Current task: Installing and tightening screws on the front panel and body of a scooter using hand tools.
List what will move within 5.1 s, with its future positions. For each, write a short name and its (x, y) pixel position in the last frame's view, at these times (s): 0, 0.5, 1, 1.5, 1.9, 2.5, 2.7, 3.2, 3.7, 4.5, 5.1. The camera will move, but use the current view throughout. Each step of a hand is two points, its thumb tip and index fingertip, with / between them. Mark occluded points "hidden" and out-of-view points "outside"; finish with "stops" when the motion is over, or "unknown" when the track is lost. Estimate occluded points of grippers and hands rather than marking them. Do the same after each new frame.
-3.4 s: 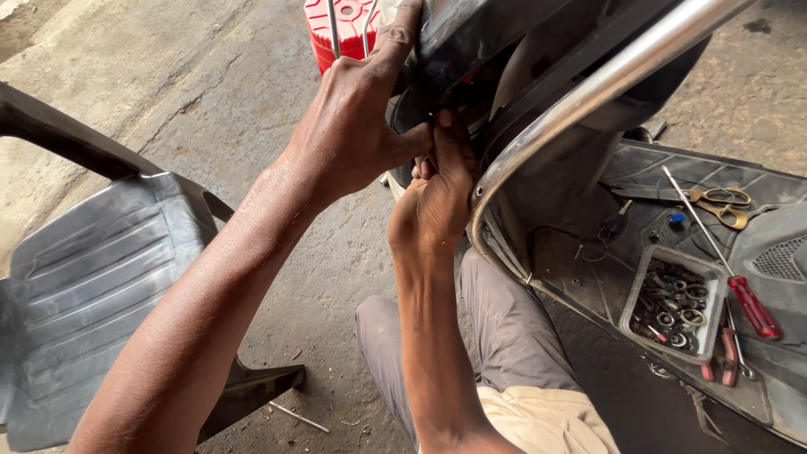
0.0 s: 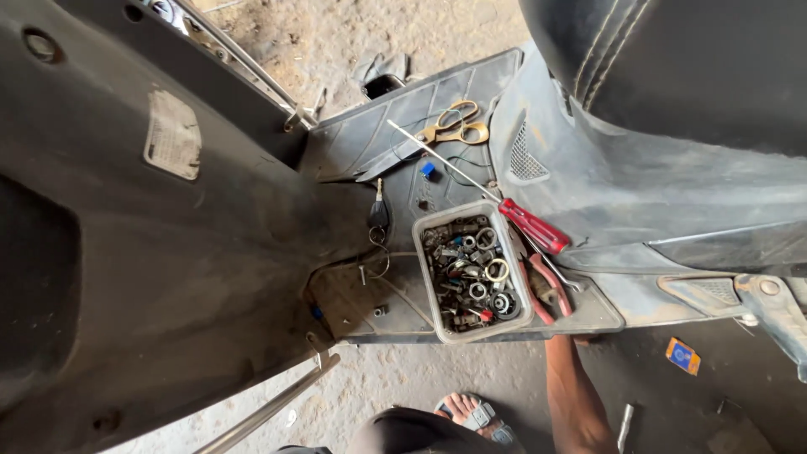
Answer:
right hand: (560, 283)/(565, 280) (580, 362)/(579, 360) unknown

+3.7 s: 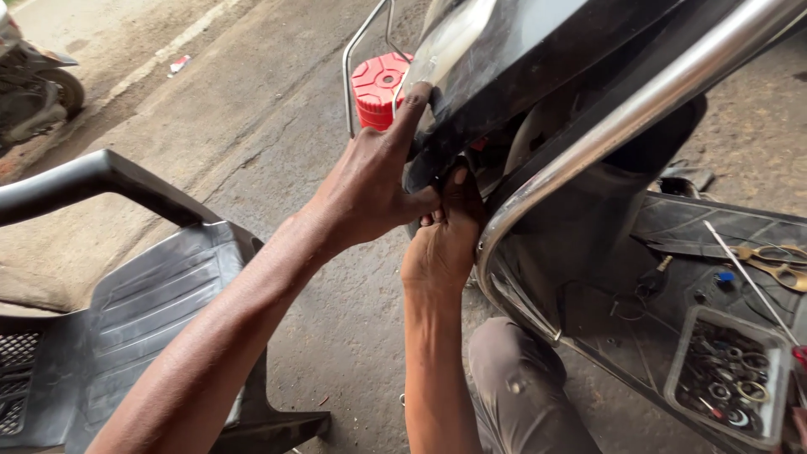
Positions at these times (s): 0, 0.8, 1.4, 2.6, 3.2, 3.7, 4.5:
black scooter front panel with headlight: (511, 69) (495, 80) (495, 84) (487, 82) (489, 81) (488, 83) (498, 84)
left hand: (427, 197)/(422, 84) (418, 193)/(405, 76) (425, 190)/(404, 77) (415, 194)/(400, 78) (421, 190)/(401, 76) (412, 191)/(402, 80) (428, 165)/(432, 105)
right hand: (462, 174)/(448, 165) (448, 177)/(438, 190) (448, 175)/(436, 193) (447, 172)/(441, 162) (444, 169)/(433, 177) (449, 171)/(445, 172) (429, 182)/(434, 171)

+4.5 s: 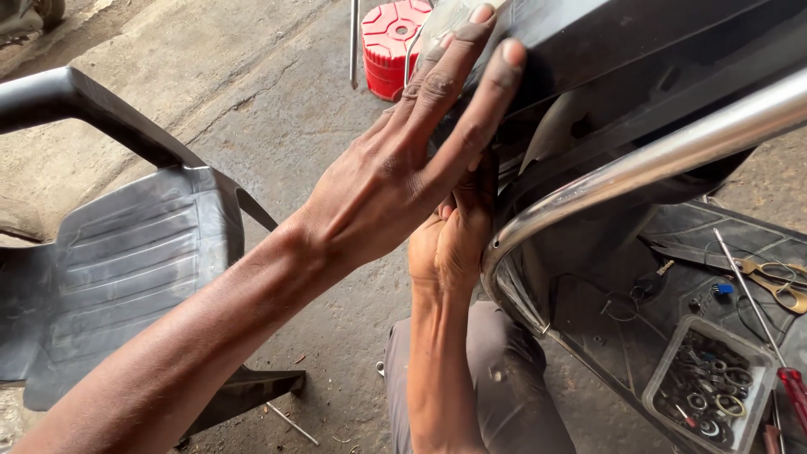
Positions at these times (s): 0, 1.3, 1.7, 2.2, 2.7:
black scooter front panel with headlight: (580, 53) (546, 72) (548, 73) (551, 69) (532, 78)
left hand: (469, 145)/(496, 71) (458, 136)/(450, 123) (454, 140)/(437, 139) (452, 139)/(435, 136) (468, 142)/(477, 119)
right hand: (459, 163)/(467, 151) (458, 160)/(452, 137) (442, 167)/(438, 151) (454, 163)/(436, 155) (430, 167)/(464, 139)

